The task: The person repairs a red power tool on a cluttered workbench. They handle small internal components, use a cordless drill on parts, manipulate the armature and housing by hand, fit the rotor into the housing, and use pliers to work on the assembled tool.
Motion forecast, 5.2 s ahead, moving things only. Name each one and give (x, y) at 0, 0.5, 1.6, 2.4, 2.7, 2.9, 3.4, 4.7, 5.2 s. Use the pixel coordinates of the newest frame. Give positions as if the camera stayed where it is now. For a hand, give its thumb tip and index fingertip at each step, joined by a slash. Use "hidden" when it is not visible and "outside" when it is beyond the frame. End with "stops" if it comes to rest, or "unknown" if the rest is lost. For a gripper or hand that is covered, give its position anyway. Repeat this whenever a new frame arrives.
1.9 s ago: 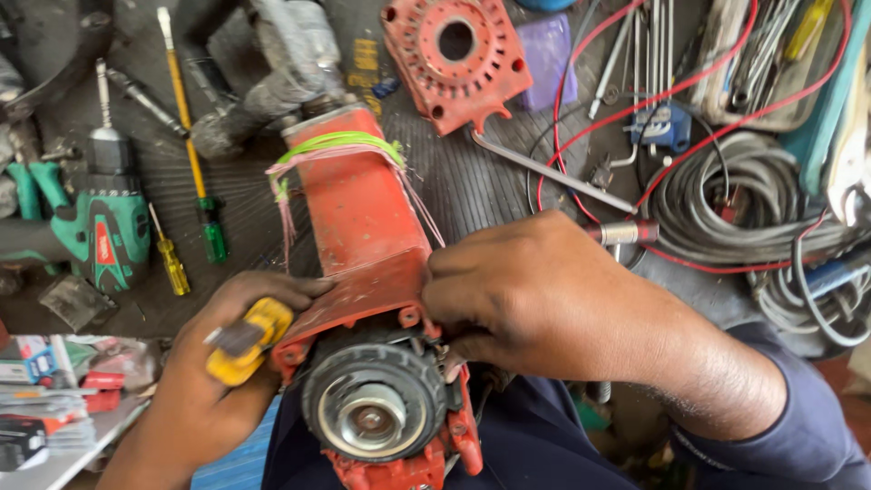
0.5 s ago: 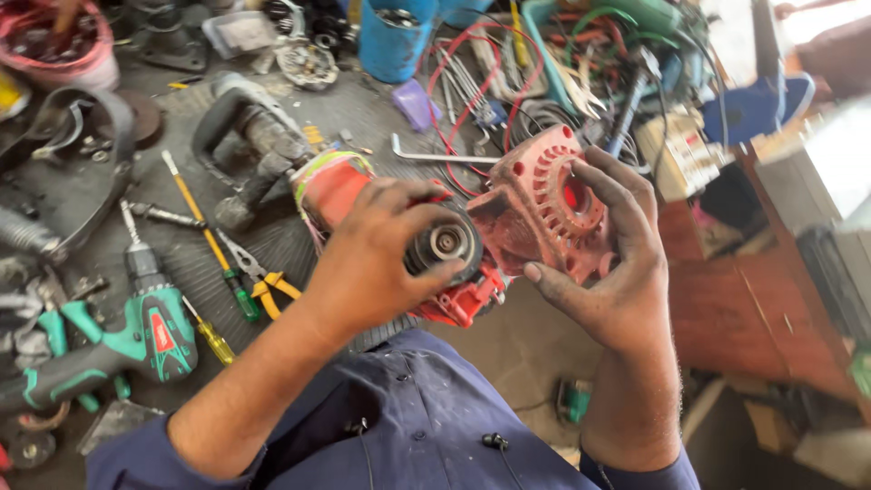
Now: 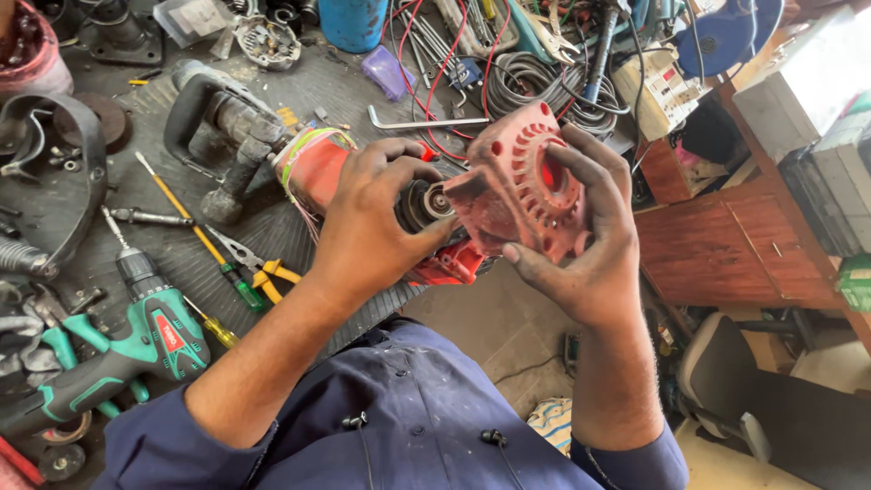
red vented motor cover: (528, 188) (451, 192) (493, 185) (458, 189) (454, 196) (449, 205) (446, 190) stops
red power tool body: (324, 173) (312, 175) (320, 174) (358, 131) (374, 109) (370, 116) (354, 133) (338, 152) (354, 153)
left hand: (451, 223)/(431, 174) (365, 214)/(377, 185) (373, 246)/(354, 169) (446, 204)/(408, 123) (447, 189)/(416, 130) (418, 178)/(402, 147) (434, 183)/(359, 158) (449, 204)/(430, 189) (477, 215)/(457, 194)
right hand: (499, 256)/(552, 157) (439, 265)/(461, 161) (477, 260)/(511, 154) (444, 262)/(497, 164) (465, 272)/(490, 169) (479, 262)/(479, 196) (474, 137)/(418, 112) (477, 164)/(408, 120) (480, 164)/(405, 126)

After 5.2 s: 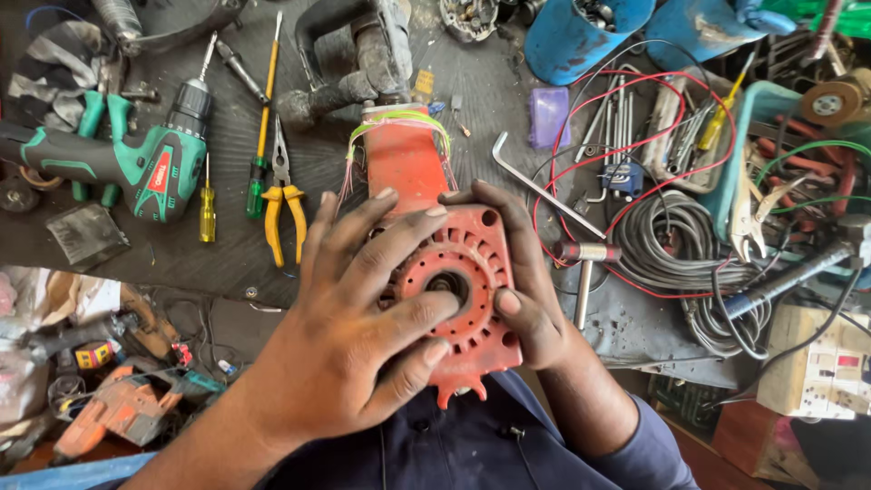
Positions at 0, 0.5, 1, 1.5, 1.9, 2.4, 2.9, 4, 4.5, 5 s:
red vented motor cover: (452, 293) (445, 303) (441, 311) (442, 304) (438, 301) (438, 301) (438, 301) (446, 296) (444, 292) (437, 291)
red power tool body: (406, 166) (402, 170) (394, 178) (401, 176) (388, 176) (388, 176) (388, 176) (405, 167) (423, 176) (413, 163)
green cordless drill: (155, 169) (155, 169) (155, 169) (155, 169) (155, 169) (155, 169) (135, 164) (112, 100) outside (182, 177)
left hand: (446, 350)/(448, 306) (410, 313)/(396, 196) (402, 332)/(377, 202) (419, 316)/(355, 165) (260, 219)/(229, 100) (147, 257)/(184, 148) (71, 201)/(137, 98) (41, 249)/(263, 130) (248, 96)/(372, 37) (23, 257)/(343, 132)
right hand: (503, 299)/(480, 184) (500, 316)/(484, 187) (483, 319)/(481, 192) (501, 279)/(501, 164) outside/(531, 257) (406, 296)/(378, 178) (448, 372)/(533, 310) (383, 370)/(530, 338) (387, 367)/(534, 326) (387, 364)/(536, 327)

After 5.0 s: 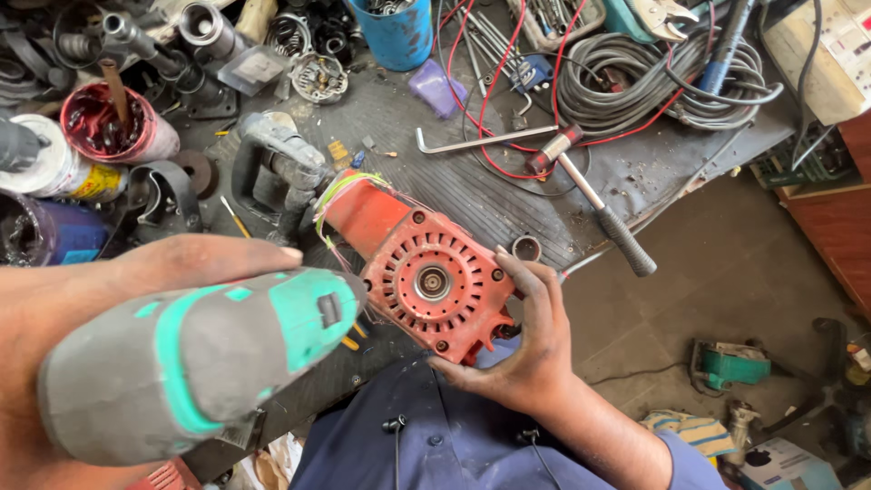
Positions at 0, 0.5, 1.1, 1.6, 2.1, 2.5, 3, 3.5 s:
red vented motor cover: (433, 284) (433, 266) (430, 274) (430, 276) (439, 283) stops
green cordless drill: (211, 354) (334, 372) (423, 366) (458, 362) (361, 392) (255, 461) (254, 397) (210, 430)
left hand: (169, 444)/(250, 269) (276, 377)/(278, 246) (330, 359)/(298, 279) (352, 351)/(315, 291) (302, 365)/(244, 342) (291, 435)/(245, 434) (287, 416)/(242, 387) (265, 430)/(223, 395)
right hand: (437, 357)/(504, 254) (494, 291)/(512, 252) (490, 278)/(506, 242) (517, 289)/(509, 242) (691, 148)/(650, 164) (771, 94)/(717, 88) (629, 191)/(589, 179) (398, 488)/(411, 422)

